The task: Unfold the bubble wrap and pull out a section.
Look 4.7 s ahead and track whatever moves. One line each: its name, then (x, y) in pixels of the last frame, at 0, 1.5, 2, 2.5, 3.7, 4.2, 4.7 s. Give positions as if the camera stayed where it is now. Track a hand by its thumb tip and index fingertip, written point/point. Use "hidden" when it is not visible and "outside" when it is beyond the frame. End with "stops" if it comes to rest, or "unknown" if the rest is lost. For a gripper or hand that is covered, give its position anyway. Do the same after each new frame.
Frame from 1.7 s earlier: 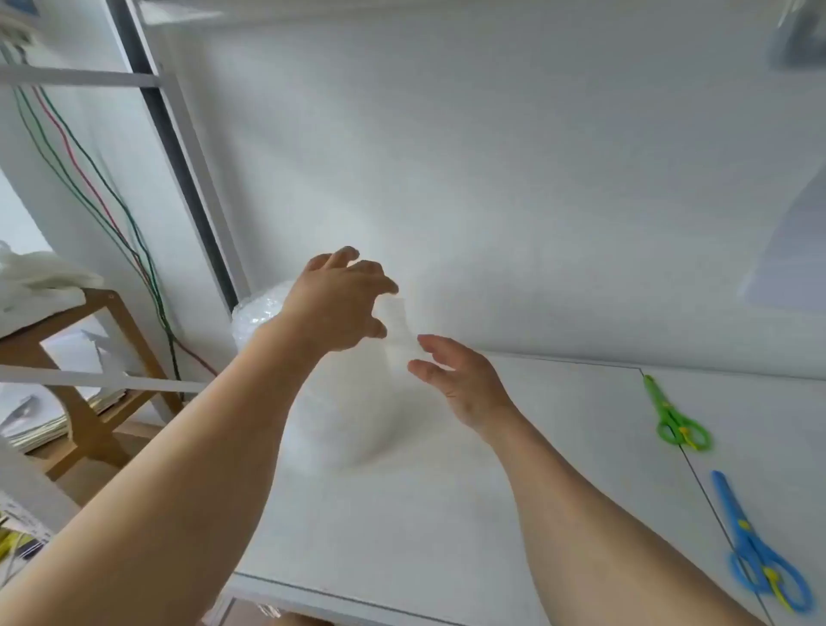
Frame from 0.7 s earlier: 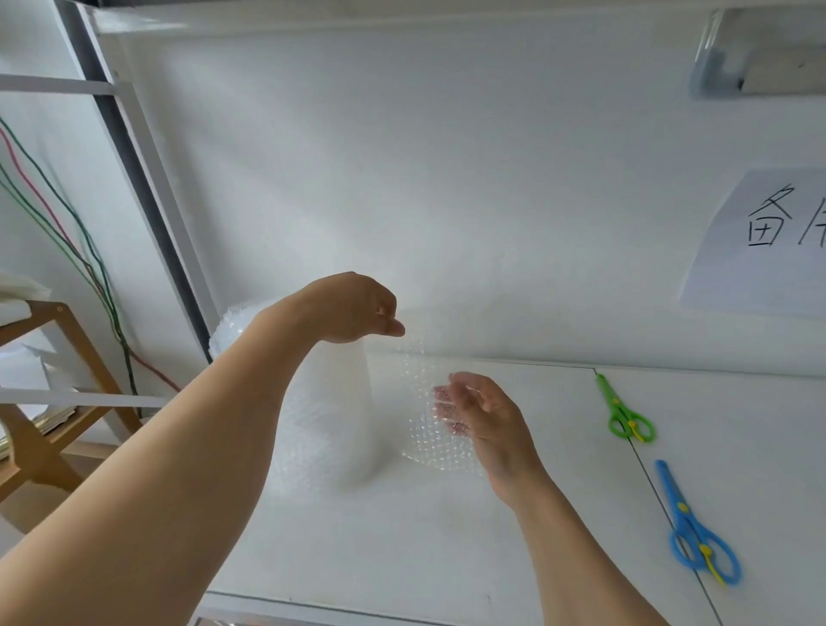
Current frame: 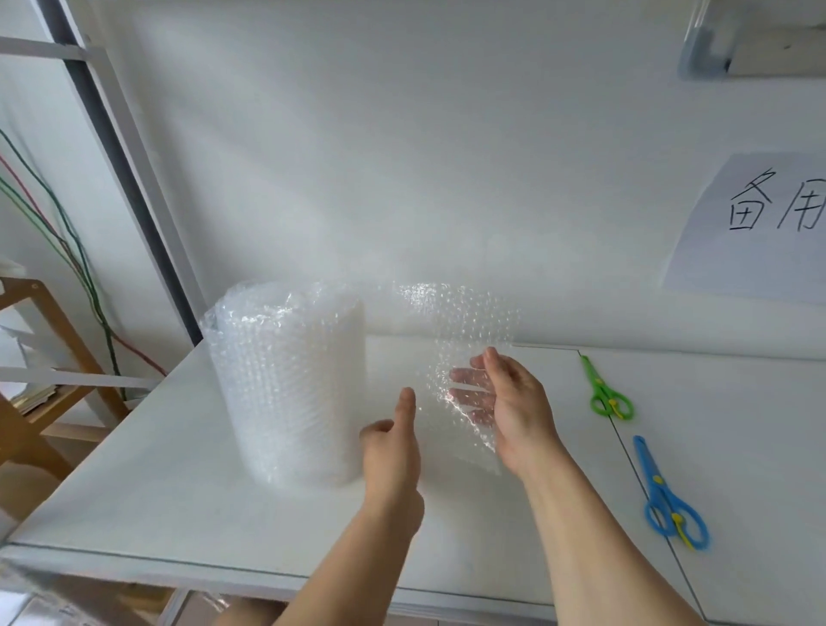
left hand: (407, 387)/(398, 435) (405, 392)/(410, 392) (403, 393)/(414, 394) (391, 385)/(395, 391) (407, 372)/(406, 380) (413, 373)/(412, 381) (423, 377)/(421, 383)
right hand: (484, 347)/(470, 365) (502, 415)/(485, 416) (467, 407)/(449, 413) (480, 402)/(468, 408) (468, 406)/(458, 431) (454, 418)/(453, 443) (601, 451)/(610, 449)

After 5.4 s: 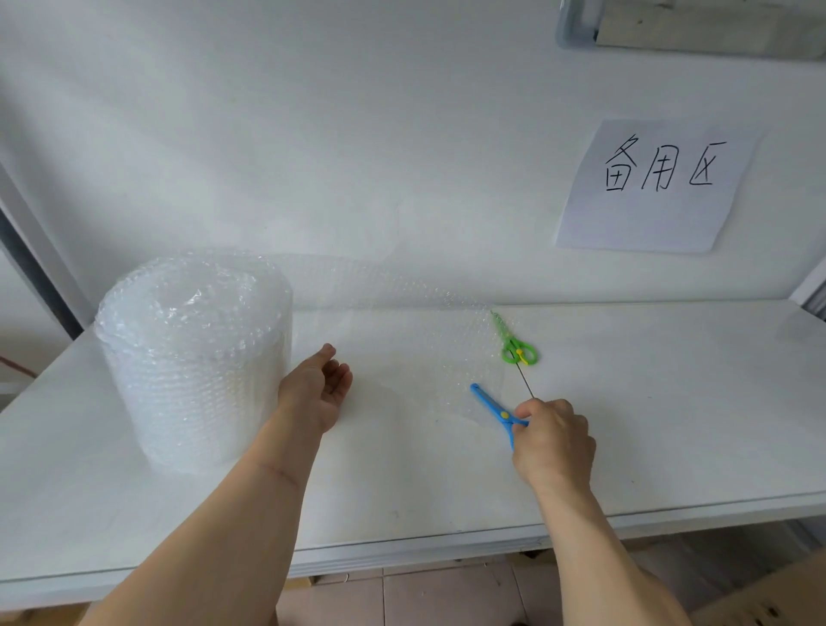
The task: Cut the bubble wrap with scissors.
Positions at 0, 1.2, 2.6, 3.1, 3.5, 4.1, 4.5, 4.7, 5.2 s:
blue scissors: (510, 419) (381, 405) (344, 377) (346, 370) (346, 368) (351, 361) stops
left hand: (340, 348)/(338, 354) (338, 341)/(349, 348) (338, 342)/(340, 353) (341, 338)/(340, 350) (342, 335)/(341, 350) (345, 334)/(343, 353) (346, 335)/(342, 355) (345, 336)/(344, 354) (337, 323)/(353, 342)
right hand: (522, 421)/(521, 409) (365, 410)/(365, 424) (328, 381)/(329, 403) (333, 381)/(332, 396) (331, 382)/(336, 396) (335, 368)/(337, 387) (337, 369)/(340, 390) (336, 367)/(340, 391) (337, 375)/(341, 388)

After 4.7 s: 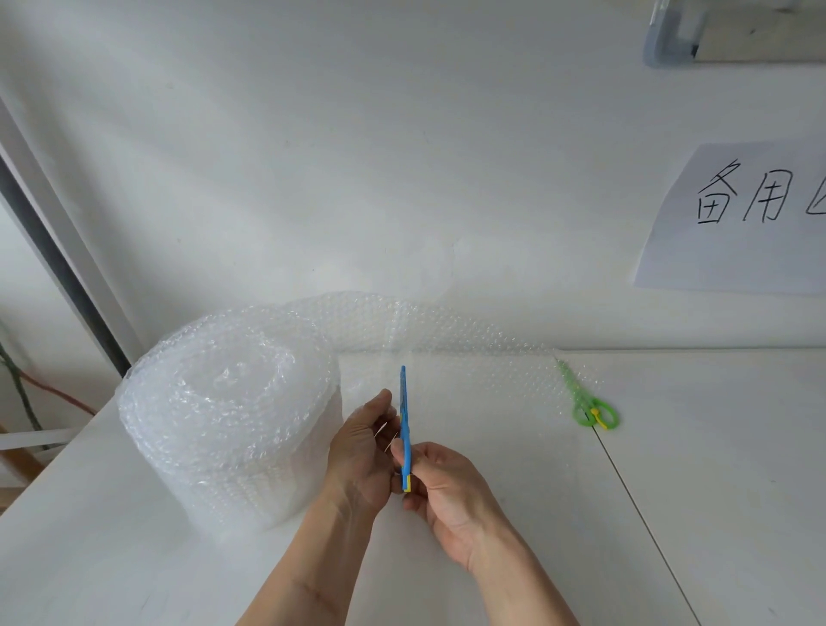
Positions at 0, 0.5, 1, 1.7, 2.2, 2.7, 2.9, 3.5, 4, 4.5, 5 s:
bubble wrap roll: (232, 419) (234, 419) (226, 419) (202, 419) (212, 415) (217, 422) (215, 420) (225, 413) (218, 422) (222, 418) (214, 422)
blue scissors: (405, 432) (407, 429) (408, 426) (409, 422) (416, 422) (418, 432) (419, 431) (423, 428) stops
left hand: (396, 394)/(395, 415) (388, 380)/(405, 401) (392, 386)/(394, 394) (393, 376)/(388, 393) (398, 371)/(397, 391) (400, 393)/(387, 377) (398, 381)/(390, 387) (403, 382)/(408, 392) (403, 372)/(400, 386) (403, 357)/(403, 387) (395, 363)/(391, 377)
right hand: (389, 440)/(391, 465) (388, 445)/(392, 461) (389, 440)/(395, 456) (393, 429)/(392, 452) (398, 428)/(394, 449) (405, 442)/(407, 464) (404, 438)/(403, 458) (405, 438)/(412, 461) (409, 434)/(411, 458) stops

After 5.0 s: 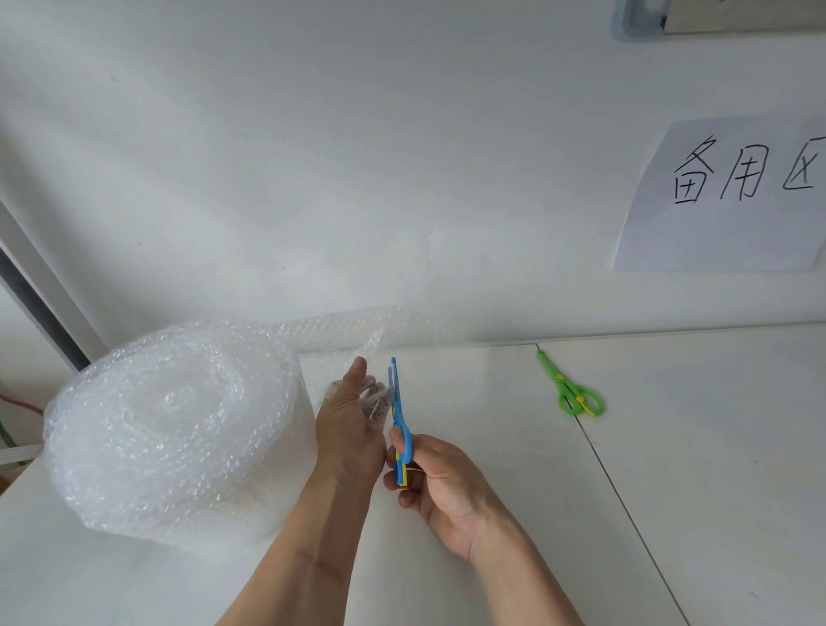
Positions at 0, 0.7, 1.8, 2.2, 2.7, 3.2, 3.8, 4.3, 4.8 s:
bubble wrap roll: (178, 432) (183, 431) (185, 432) (179, 431) (184, 428) (179, 432) (189, 425) (194, 421) (196, 418)
blue scissors: (400, 425) (400, 419) (406, 409) (415, 413) (412, 409) (418, 404) (414, 407) (414, 402) (412, 395)
left hand: (368, 361)/(367, 376) (372, 370)/(373, 381) (380, 371)/(385, 392) (384, 372)/(378, 370) (377, 367)/(388, 378) (405, 373)/(387, 356) (386, 367)/(390, 381) (390, 370)/(392, 383) (393, 376)/(394, 389)
right hand: (384, 433)/(384, 453) (384, 426)/(385, 447) (387, 414)/(394, 435) (397, 416)/(399, 439) (395, 413)/(401, 437) (401, 406)/(403, 426) (395, 410)/(397, 435) (398, 407)/(403, 428) (395, 400)/(401, 420)

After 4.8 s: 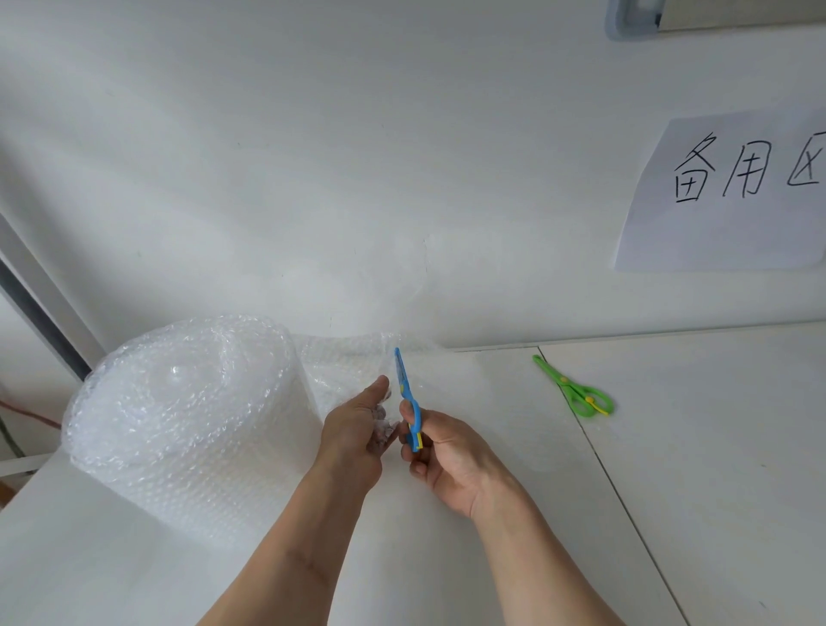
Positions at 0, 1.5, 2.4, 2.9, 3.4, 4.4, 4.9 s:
bubble wrap roll: (194, 428) (201, 423) (187, 421) (183, 422) (184, 420) (172, 421) (171, 418)
blue scissors: (410, 401) (414, 382) (413, 382) (416, 379) (412, 377) (417, 375) (432, 377)
left hand: (392, 382)/(393, 396) (395, 392)/(397, 405) (387, 395)/(388, 407) (386, 399)/(387, 410) (386, 400)/(386, 410) (380, 403)/(378, 409) (372, 408)/(370, 413)
right hand: (393, 407)/(399, 427) (399, 382)/(402, 406) (397, 387)/(401, 404) (403, 374)/(410, 401) (401, 374)/(407, 398) (405, 372)/(416, 392) (421, 370)/(433, 392)

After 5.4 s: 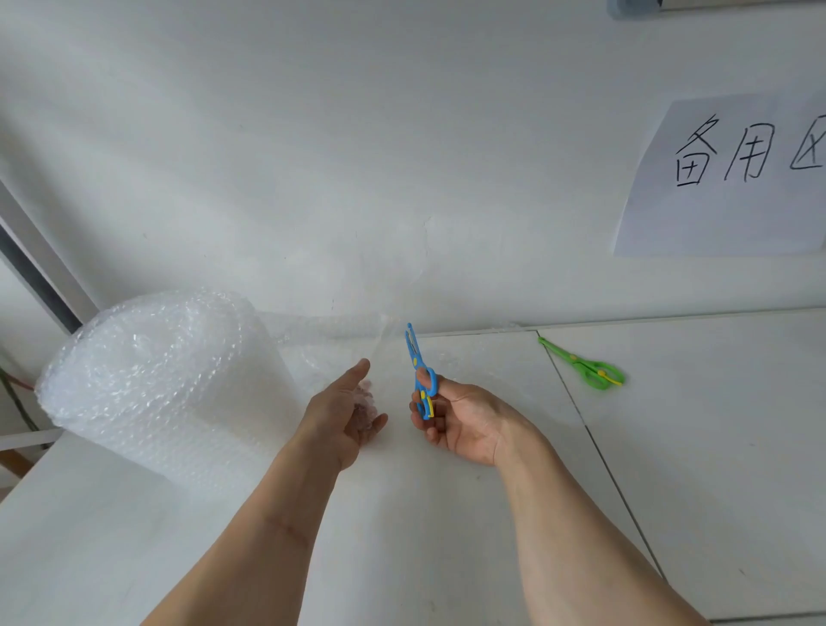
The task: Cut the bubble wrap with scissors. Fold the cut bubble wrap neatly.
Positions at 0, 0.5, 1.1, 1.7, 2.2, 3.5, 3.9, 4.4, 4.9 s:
bubble wrap roll: (168, 391) (167, 400) (168, 411) (173, 398) stops
blue scissors: (422, 373) (419, 428) (408, 485) (552, 531) (572, 556) (626, 544) stops
bubble wrap sheet: (497, 381) (497, 381) (497, 381) (497, 381) (477, 412) (450, 419) (434, 418) (452, 426) (451, 425)
left hand: (377, 366)/(379, 385) (372, 379)/(376, 400) (358, 399)/(359, 416) (396, 399)/(333, 376) (415, 409)/(391, 415) (395, 417)/(378, 395) (353, 435)/(367, 406) (390, 472)/(414, 450) (400, 496)/(409, 430)
right hand: (408, 374)/(415, 398) (403, 422)/(406, 437) (403, 473)/(399, 485) (536, 502)/(551, 504) (557, 521)/(567, 523) (506, 478)/(517, 452) (438, 464)/(455, 422) (460, 524)/(472, 491) (502, 480)/(504, 483)

